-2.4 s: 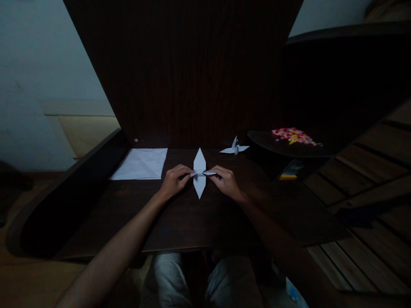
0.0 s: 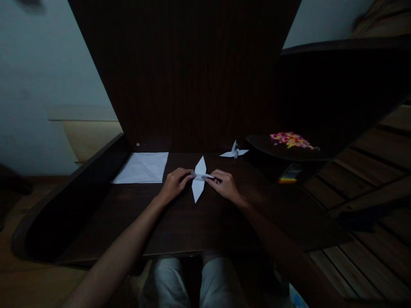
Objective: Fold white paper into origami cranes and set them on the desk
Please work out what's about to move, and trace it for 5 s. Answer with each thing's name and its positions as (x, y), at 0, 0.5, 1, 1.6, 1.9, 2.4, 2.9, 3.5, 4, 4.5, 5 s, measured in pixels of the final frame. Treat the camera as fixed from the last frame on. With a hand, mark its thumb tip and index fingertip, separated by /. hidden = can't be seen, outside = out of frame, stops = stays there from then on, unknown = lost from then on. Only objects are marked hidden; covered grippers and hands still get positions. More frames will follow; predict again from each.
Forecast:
white origami crane: (200, 178) (212, 171) (218, 164) (215, 154) stops
white square paper sheet: (143, 168) (143, 168) (143, 168) (143, 168) (143, 168) (143, 168) (143, 168) (143, 168) (143, 168) (142, 167) (157, 159)
left hand: (192, 177)/(195, 174) (190, 173)/(191, 171) (189, 176)/(191, 173) (189, 178)/(192, 175) (189, 178)/(193, 174) (189, 178)/(192, 175) (187, 177)/(190, 175) (180, 174)/(181, 171) (165, 171)/(161, 169) (161, 171)/(159, 171) (174, 169)/(172, 168)
right hand: (207, 180)/(207, 180) (217, 172)/(217, 174) (222, 168)/(221, 169) (217, 157)/(218, 158) (217, 159)/(220, 156) (219, 159)/(219, 159) (219, 161)/(220, 163) (220, 162)/(220, 163) (218, 168)/(221, 175) (214, 170)/(218, 177) (207, 167)/(204, 175)

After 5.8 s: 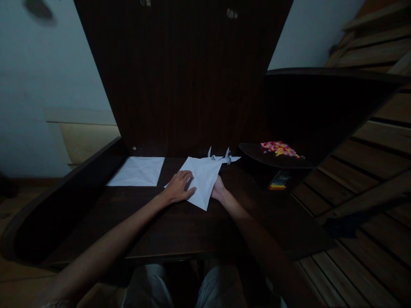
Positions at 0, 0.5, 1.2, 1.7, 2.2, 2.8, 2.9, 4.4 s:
left hand: (196, 189)/(195, 179) (195, 192)/(193, 176) (178, 178)/(180, 162) (186, 189)/(186, 174) (183, 182)/(185, 178) (176, 170)/(176, 163) (181, 173)/(180, 167) (191, 189)/(188, 172)
right hand: (208, 171)/(198, 174) (201, 174)/(194, 178) (198, 184)/(198, 175) (199, 185)/(198, 177) (204, 179)/(203, 177) (198, 182)/(200, 172) (198, 181)/(200, 174) (199, 175)/(200, 179)

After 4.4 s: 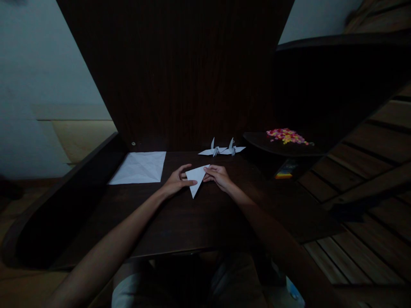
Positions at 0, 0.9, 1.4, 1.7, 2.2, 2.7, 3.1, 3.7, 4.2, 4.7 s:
left hand: (196, 183)/(192, 165) (197, 178)/(197, 173) (195, 178)/(193, 167) (193, 176)/(194, 168) (192, 175)/(193, 168) (192, 174)/(193, 168) (193, 174)/(193, 168) (194, 174)/(194, 168) (195, 179)/(195, 169) (194, 175)/(192, 177)
right hand: (204, 169)/(204, 172) (203, 172)/(202, 168) (203, 173)/(201, 167) (204, 171)/(203, 168) (207, 170)/(204, 167) stops

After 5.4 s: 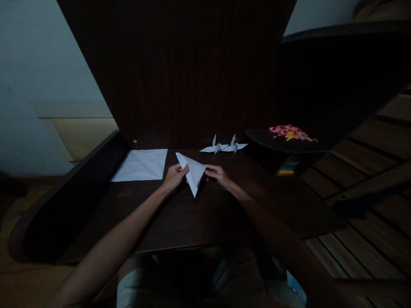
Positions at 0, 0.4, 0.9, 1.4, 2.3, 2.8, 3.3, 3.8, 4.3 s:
white square paper sheet: (194, 172) (196, 171) (198, 172) (189, 171) (202, 189) (197, 176) stops
left hand: (192, 167)/(192, 170) (193, 168)/(192, 176) (188, 164)/(189, 164) (188, 167)/(184, 165) (205, 187)/(203, 178) (176, 168)/(170, 169) (185, 177)/(182, 167) (195, 194)/(197, 183) (197, 198)/(197, 180)
right hand: (205, 174)/(198, 167) (207, 165)/(205, 170) (212, 159)/(210, 166) (211, 158)/(202, 166) (208, 164)/(205, 172) (217, 180)/(212, 173) (215, 178)/(212, 170) (215, 176)/(212, 167) (215, 174)/(213, 169)

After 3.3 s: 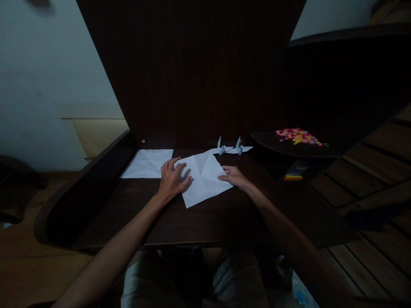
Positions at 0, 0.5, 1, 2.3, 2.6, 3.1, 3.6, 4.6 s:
left hand: (189, 177)/(186, 167) (198, 193)/(200, 183) (200, 197)/(201, 180) (202, 198)/(205, 184) (201, 199)/(206, 186) (201, 198)/(206, 188) (202, 194)/(205, 184) (203, 195)/(205, 183)
right hand: (218, 179)/(216, 171) (219, 177)/(215, 169) (219, 175)/(217, 171) (217, 177)/(216, 171) (217, 177)/(216, 171) (217, 178)/(217, 176) (214, 184)/(211, 180) (212, 187)/(207, 176)

